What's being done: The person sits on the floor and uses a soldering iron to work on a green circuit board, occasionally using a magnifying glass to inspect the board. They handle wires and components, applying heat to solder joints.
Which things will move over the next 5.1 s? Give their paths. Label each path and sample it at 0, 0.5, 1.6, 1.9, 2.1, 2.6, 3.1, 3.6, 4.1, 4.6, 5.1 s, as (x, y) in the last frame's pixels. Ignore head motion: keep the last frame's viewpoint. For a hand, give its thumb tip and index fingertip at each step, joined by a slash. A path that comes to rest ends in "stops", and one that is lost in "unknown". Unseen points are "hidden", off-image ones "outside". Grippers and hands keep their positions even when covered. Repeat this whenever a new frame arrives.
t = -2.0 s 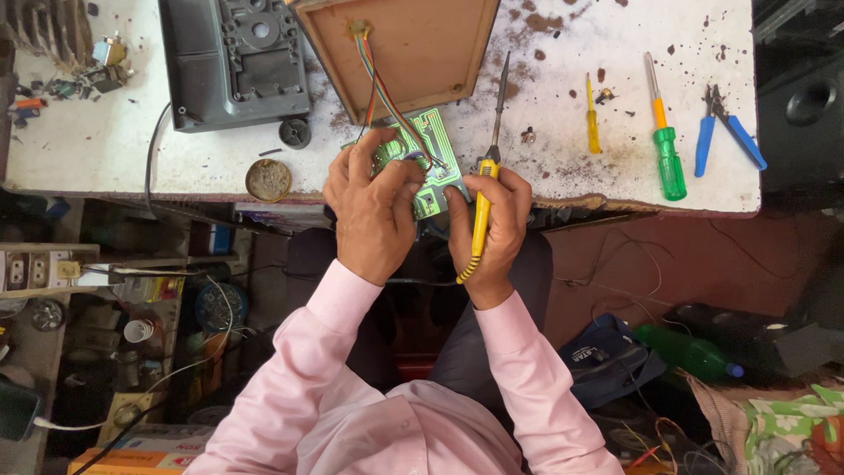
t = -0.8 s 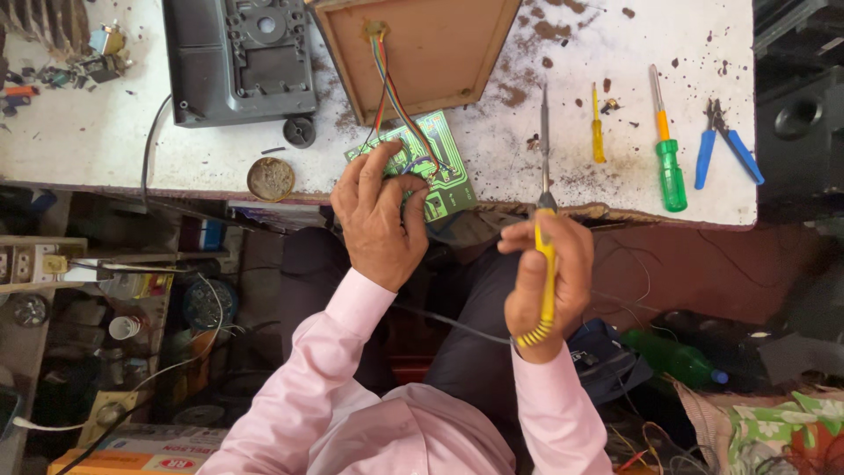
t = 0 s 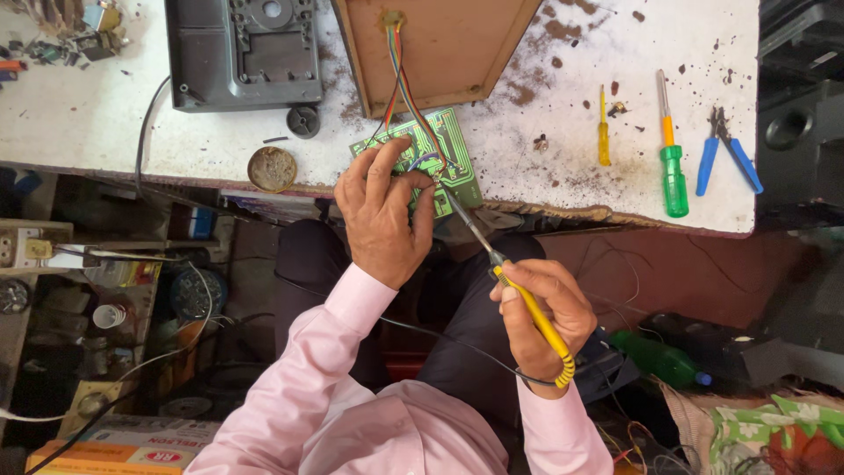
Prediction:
yellow soldering iron: (504, 273) (508, 276) (518, 273) (520, 274) (520, 274) (521, 275) (514, 274) (497, 271) (494, 273) (502, 274) (523, 273)
right hand: (510, 286)/(508, 268) (515, 285)/(514, 267) (528, 285)/(530, 266) (530, 287)/(532, 268) (529, 287)/(532, 268) (531, 288)/(534, 269) (524, 288)/(527, 269) (510, 281)/(509, 264) (504, 283)/(503, 266) (511, 284)/(513, 267) (530, 288)/(536, 270)

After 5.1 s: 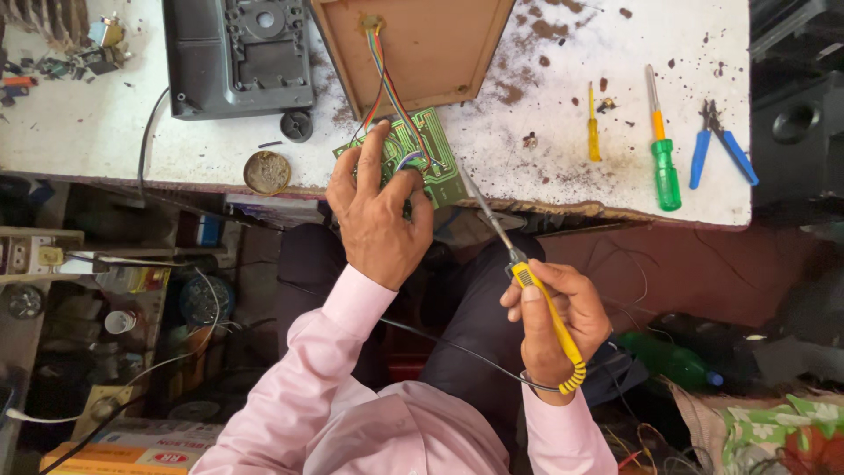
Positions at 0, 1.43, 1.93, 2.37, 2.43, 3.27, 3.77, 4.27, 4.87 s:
yellow soldering iron: (522, 273) hidden hidden hidden (46, 144) (42, 137) stops
black power cable: (141, 162) (141, 162) (141, 162) (141, 162) (141, 162) (158, 246) (303, 330) (274, 256) (237, 160)
right hand: (530, 288)/(535, 269) (441, 270)/(439, 262) (419, 299)/(416, 288) (413, 318)/(410, 305) (409, 322)/(408, 309) (287, 358)/(269, 303) (290, 307)/(294, 307) unknown

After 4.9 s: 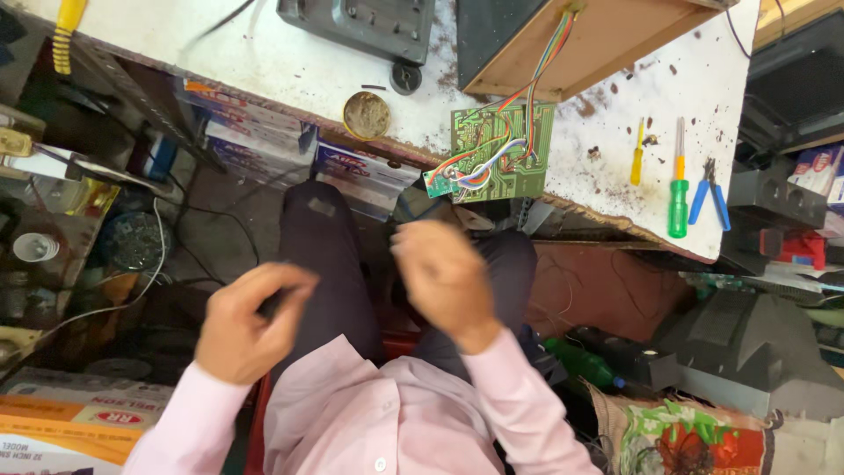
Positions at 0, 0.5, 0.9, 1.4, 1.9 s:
large green circuit board: (501, 153) (496, 149) (489, 143) (501, 136) (490, 138)
small green circuit board: (439, 182) (434, 175) (432, 160) (432, 162) (418, 162)
left hand: (301, 290)/(307, 272) (423, 190)/(414, 157) (406, 142)/(414, 167) (444, 173)/(417, 162) (429, 160)/(418, 166)
right hand: (398, 257)/(401, 239) (475, 205)/(491, 173) (484, 197)/(494, 175) (435, 194)/(513, 139) (440, 203)/(504, 133)

